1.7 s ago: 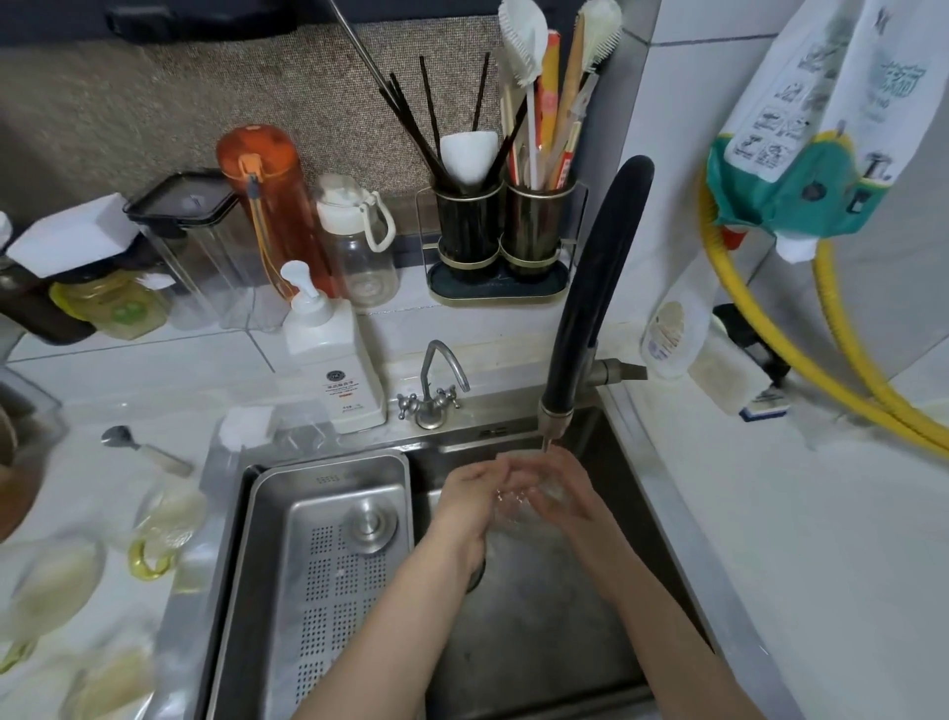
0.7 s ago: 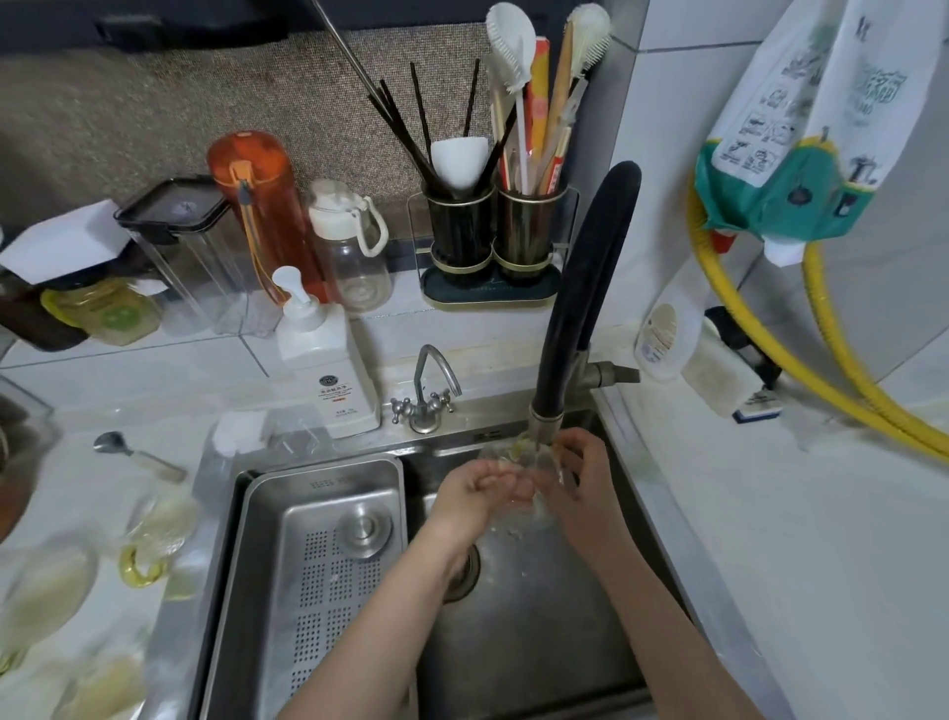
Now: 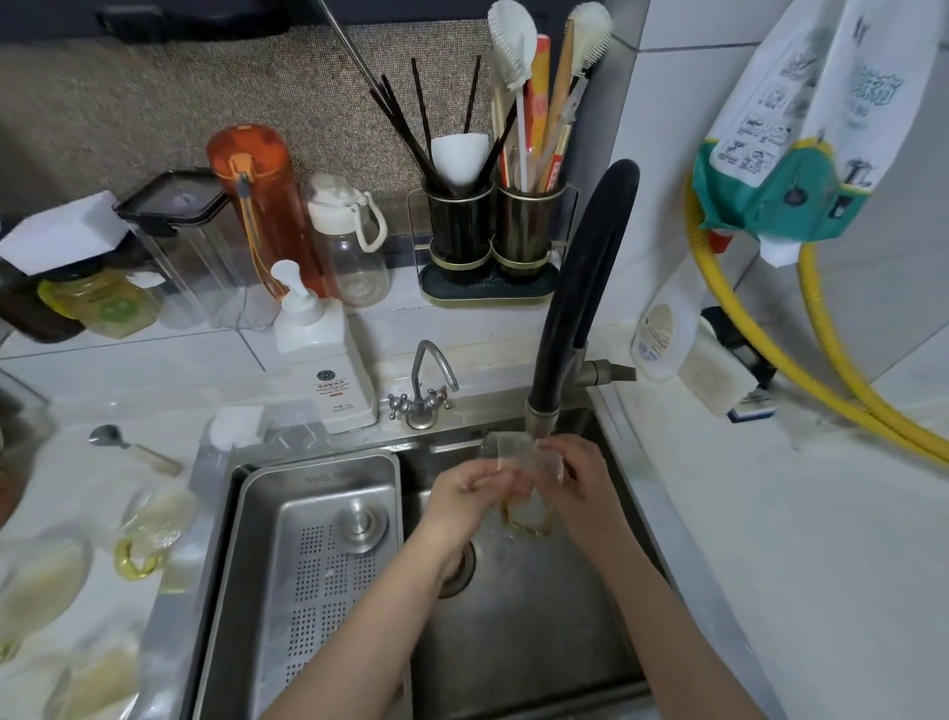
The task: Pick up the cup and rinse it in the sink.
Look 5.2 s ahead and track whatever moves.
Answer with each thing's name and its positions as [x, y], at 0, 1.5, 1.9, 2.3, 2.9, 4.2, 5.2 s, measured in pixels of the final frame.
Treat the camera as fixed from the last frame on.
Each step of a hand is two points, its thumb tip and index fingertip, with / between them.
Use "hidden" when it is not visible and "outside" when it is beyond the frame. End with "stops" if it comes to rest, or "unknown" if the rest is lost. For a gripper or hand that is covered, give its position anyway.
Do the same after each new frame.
textured glass cup with yellow handle: [522, 471] [531, 471] [547, 474] [540, 487] [525, 517] [539, 590] outside
left hand: [507, 478]/[520, 469] [532, 461]/[515, 441] [558, 464]/[522, 431] [553, 477]/[522, 446] [549, 513]/[506, 472] [543, 606]/[510, 569] outside
right hand: [525, 467]/[524, 449] [531, 488]/[542, 450] [578, 417]/[580, 391] [594, 397]/[595, 378] [571, 482]/[566, 453] [551, 616]/[558, 576] outside

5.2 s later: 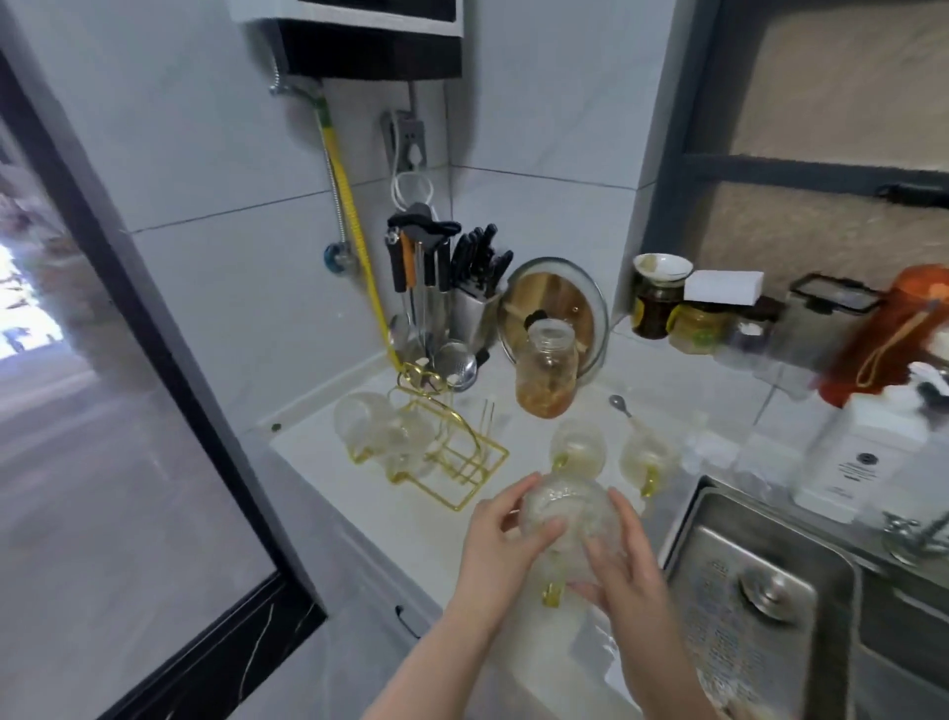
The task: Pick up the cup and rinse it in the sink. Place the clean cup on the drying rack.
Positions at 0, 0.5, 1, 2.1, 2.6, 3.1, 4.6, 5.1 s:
textured glass cup with yellow handle: [569, 524] [493, 469] [453, 451] [435, 470] [435, 468] [435, 468] hidden [392, 381]
textured glass cup with yellow handle: [363, 422] [363, 422] [363, 422] [363, 422] [363, 422] [363, 422] [472, 376] [488, 389]
textured glass cup with yellow handle: [406, 441] [406, 441] [406, 441] [406, 441] [406, 441] [406, 441] hidden [442, 382]
left hand: [565, 519]/[547, 474] [482, 454]/[473, 429] [433, 432]/[428, 424] [409, 452]/[408, 441] [396, 421]/[395, 406] [449, 369]/[395, 359] [423, 380]/[433, 367] [411, 366]/[418, 361]
right hand: [587, 538]/[606, 490] [494, 474]/[511, 433] [467, 446]/[468, 417] [443, 459]/[454, 445] [454, 453]/[461, 443] [476, 406]/[485, 381] [450, 371]/[445, 365] [442, 374]/[435, 368]

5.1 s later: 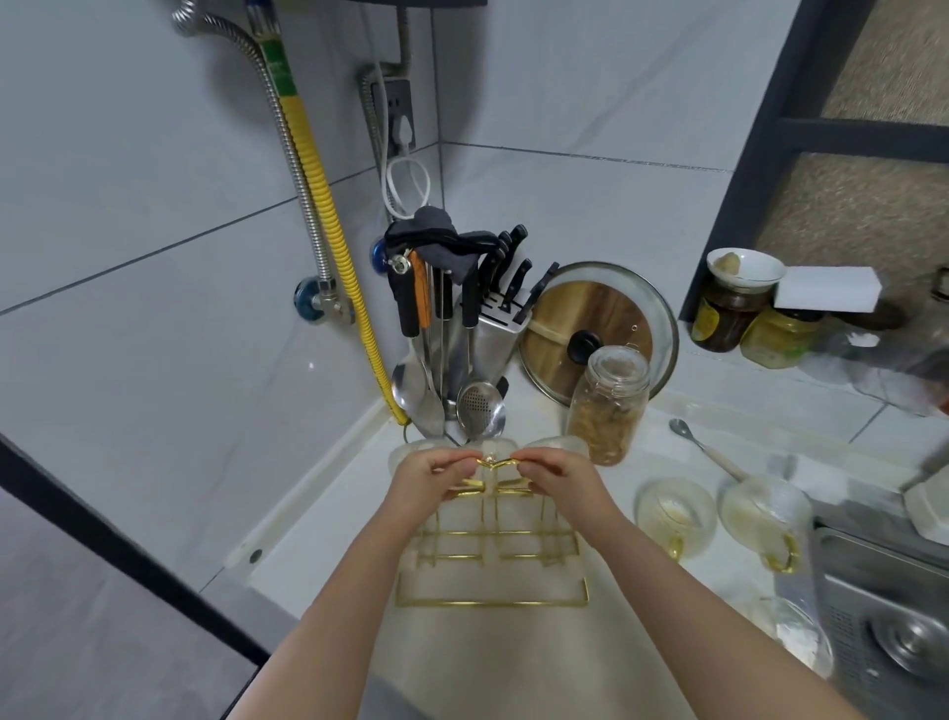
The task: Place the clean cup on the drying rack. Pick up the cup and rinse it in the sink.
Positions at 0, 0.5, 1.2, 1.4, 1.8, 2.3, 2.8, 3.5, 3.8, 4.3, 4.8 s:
textured glass cup with yellow handle: [421, 460] [449, 448] [445, 453] [445, 453] [445, 453] [445, 453] [445, 453] hidden hidden hidden hidden
faceted glass cup with clear handle: [784, 635] [784, 635] [784, 635] [788, 642] [793, 655] [797, 654] outside outside outside outside outside
textured glass cup with yellow handle: [559, 456] [595, 476] [583, 500] [583, 500] [583, 500] [583, 500] [583, 500] [583, 500] [583, 500] [583, 500] hidden
textured glass cup with yellow handle: [492, 453] [518, 459] [517, 477] [517, 477] [517, 477] [517, 477] [517, 477] hidden hidden hidden hidden
left hand: [474, 462]/[484, 453] [493, 457]/[504, 446] [507, 470]/[500, 432] [615, 513]/[605, 464] [774, 677]/[730, 595] [788, 684]/[756, 601] outside outside outside outside outside
right hand: [521, 466]/[508, 458] [539, 475]/[527, 464] [622, 539]/[608, 508] [731, 596]/[716, 558] [837, 688]/[832, 629] [816, 698]/[806, 635] outside outside outside outside outside

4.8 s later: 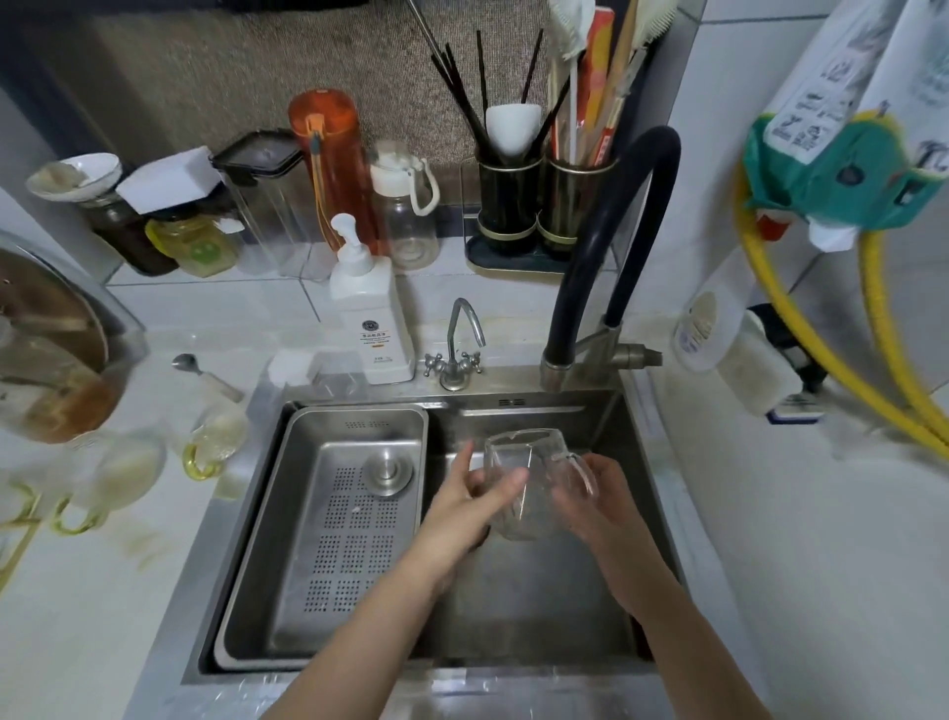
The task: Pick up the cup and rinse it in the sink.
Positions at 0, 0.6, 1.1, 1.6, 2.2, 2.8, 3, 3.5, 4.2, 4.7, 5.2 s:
faceted glass cup with clear handle: [526, 478] [539, 439] [559, 406] [561, 409] [536, 427] [531, 444] [559, 438] [523, 427] [520, 427] [526, 463] [523, 445]
left hand: [532, 481]/[480, 433] [569, 470]/[519, 397] [591, 453]/[545, 372] [590, 458]/[543, 377] [550, 452]/[519, 388] [541, 478]/[524, 414] [556, 475]/[544, 406] [524, 454]/[510, 394] [517, 448]/[508, 401] [527, 434]/[509, 415] [524, 439]/[521, 409]
right hand: [546, 489]/[556, 468] [631, 381]/[638, 378] [656, 359]/[644, 361] [659, 358]/[652, 358] [539, 461]/[545, 392] [516, 478]/[534, 422] [540, 475]/[570, 420] [512, 459]/[529, 404] [516, 446]/[526, 408] [533, 432]/[531, 438] [549, 417]/[522, 447]

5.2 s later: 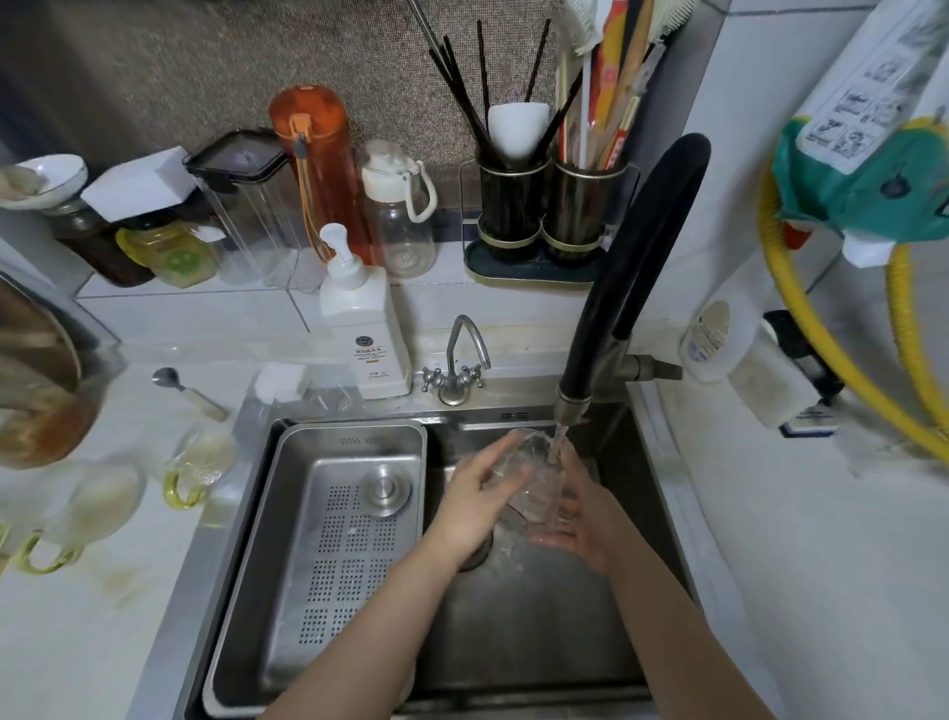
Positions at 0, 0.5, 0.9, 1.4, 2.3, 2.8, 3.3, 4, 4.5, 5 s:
faceted glass cup with clear handle: [534, 477] [573, 495] [525, 471] [533, 471] [544, 474] [530, 475] [531, 489] [534, 468] [537, 473] [542, 466]
left hand: [533, 469]/[528, 434] [573, 440]/[567, 420] [525, 443]/[497, 408] [546, 486]/[522, 417] [554, 467]/[536, 428] [537, 464]/[531, 423] [509, 418]/[526, 437] [501, 449]/[513, 465] [515, 443]/[530, 443] [507, 425]/[529, 447]
right hand: [560, 442]/[529, 472] [587, 465]/[558, 477] [537, 446]/[512, 459] [535, 495]/[541, 434] [545, 477]/[553, 441] [555, 465]/[542, 430] [523, 486]/[526, 434] [530, 439]/[529, 442] [533, 439]/[534, 437] [516, 454]/[533, 439]

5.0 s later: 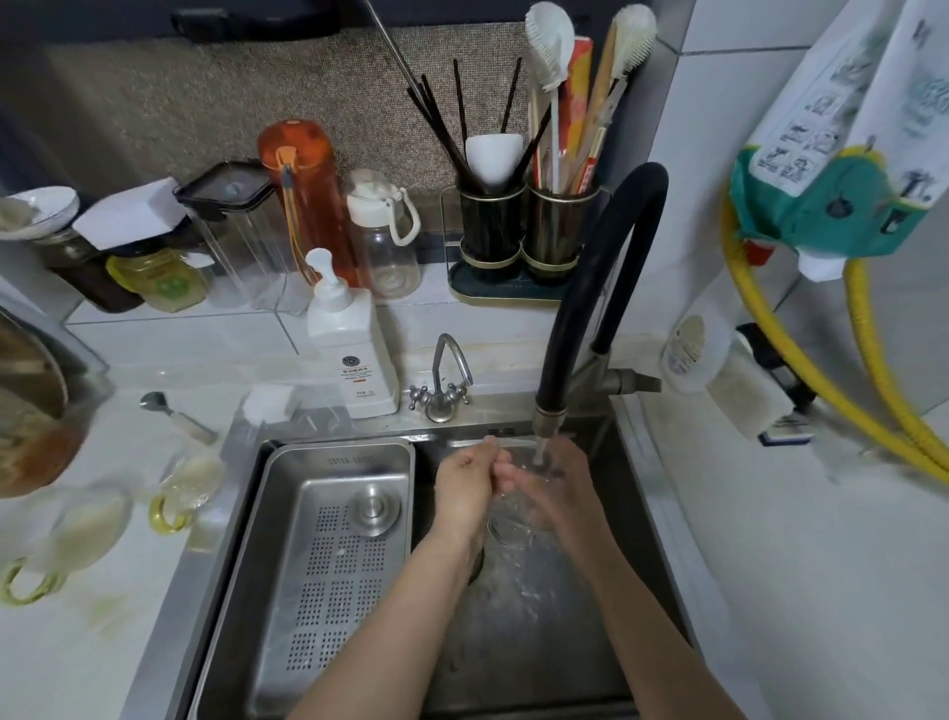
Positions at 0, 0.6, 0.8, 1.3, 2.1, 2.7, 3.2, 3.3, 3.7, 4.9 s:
faceted glass cup with clear handle: [525, 480] [507, 487] [498, 487] [520, 491] [501, 480] [556, 474] [545, 471] [546, 469] [557, 475] [534, 574]
left hand: [491, 440]/[512, 460] [481, 462]/[492, 468] [472, 442]/[482, 464] [492, 448]/[508, 467] [503, 442]/[472, 449] [551, 433]/[545, 428] [499, 476]/[494, 490] [505, 476]/[499, 492] [509, 481]/[506, 500] [530, 592]/[498, 539]
right hand: [499, 467]/[515, 452] [504, 454]/[509, 436] [482, 480]/[499, 433] [534, 460]/[518, 455] [516, 442]/[502, 454] [564, 469]/[575, 440] [561, 426]/[556, 415] [585, 417]/[587, 405] [610, 403]/[632, 382] [551, 616]/[559, 544]

